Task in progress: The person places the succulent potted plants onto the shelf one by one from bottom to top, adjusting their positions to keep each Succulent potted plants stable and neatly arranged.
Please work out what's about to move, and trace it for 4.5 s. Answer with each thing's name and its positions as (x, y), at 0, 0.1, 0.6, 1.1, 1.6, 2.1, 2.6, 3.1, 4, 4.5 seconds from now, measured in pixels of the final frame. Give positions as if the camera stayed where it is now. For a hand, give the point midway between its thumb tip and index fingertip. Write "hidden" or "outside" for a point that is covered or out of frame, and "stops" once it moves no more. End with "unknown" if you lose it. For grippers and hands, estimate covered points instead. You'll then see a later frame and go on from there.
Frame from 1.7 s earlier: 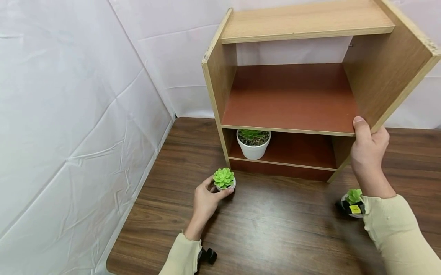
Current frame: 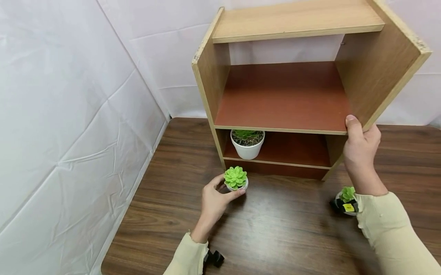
small green succulent in a white pot: (236, 180) (237, 179) (243, 177) (246, 177) (247, 176) (250, 175) (254, 173) (259, 171) (264, 171) (267, 170)
left hand: (239, 180) (240, 180) (246, 179) (249, 178) (251, 178) (254, 176) (257, 173) (262, 172) (266, 172) (268, 171)

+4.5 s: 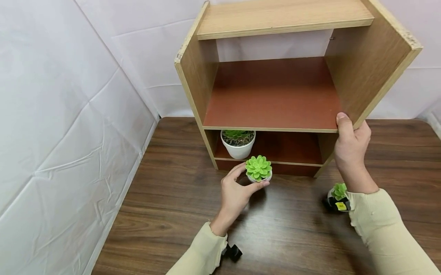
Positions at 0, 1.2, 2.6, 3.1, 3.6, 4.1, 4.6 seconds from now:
small green succulent in a white pot: (259, 170) (265, 165) (273, 159) (275, 156) (280, 153) (280, 150) (281, 148)
left hand: (260, 171) (266, 166) (276, 160) (277, 157) (282, 155) (284, 152) (285, 150)

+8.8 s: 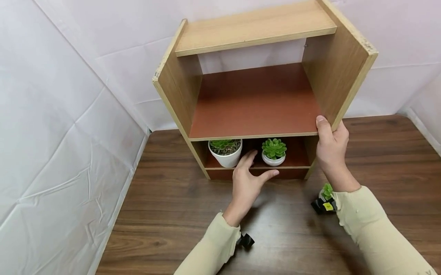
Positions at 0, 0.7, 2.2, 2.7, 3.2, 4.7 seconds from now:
left hand: (267, 159) (264, 164) (241, 171) (232, 171) (225, 170) (205, 156)

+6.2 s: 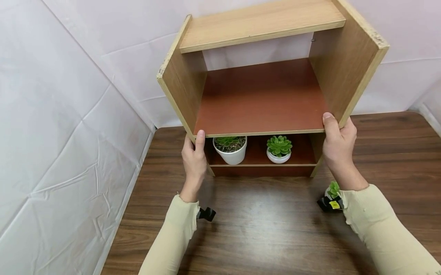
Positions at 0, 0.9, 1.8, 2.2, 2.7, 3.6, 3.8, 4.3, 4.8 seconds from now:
left hand: (204, 130) (202, 112) (201, 113) (201, 114) (203, 116) (202, 120) stops

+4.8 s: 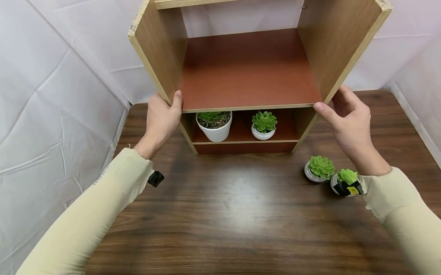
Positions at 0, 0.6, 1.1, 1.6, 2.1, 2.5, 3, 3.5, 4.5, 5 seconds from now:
right hand: (319, 94) (325, 122) (341, 139) (353, 157) (348, 164) (344, 167) (343, 172) (337, 178) (341, 183) (341, 183)

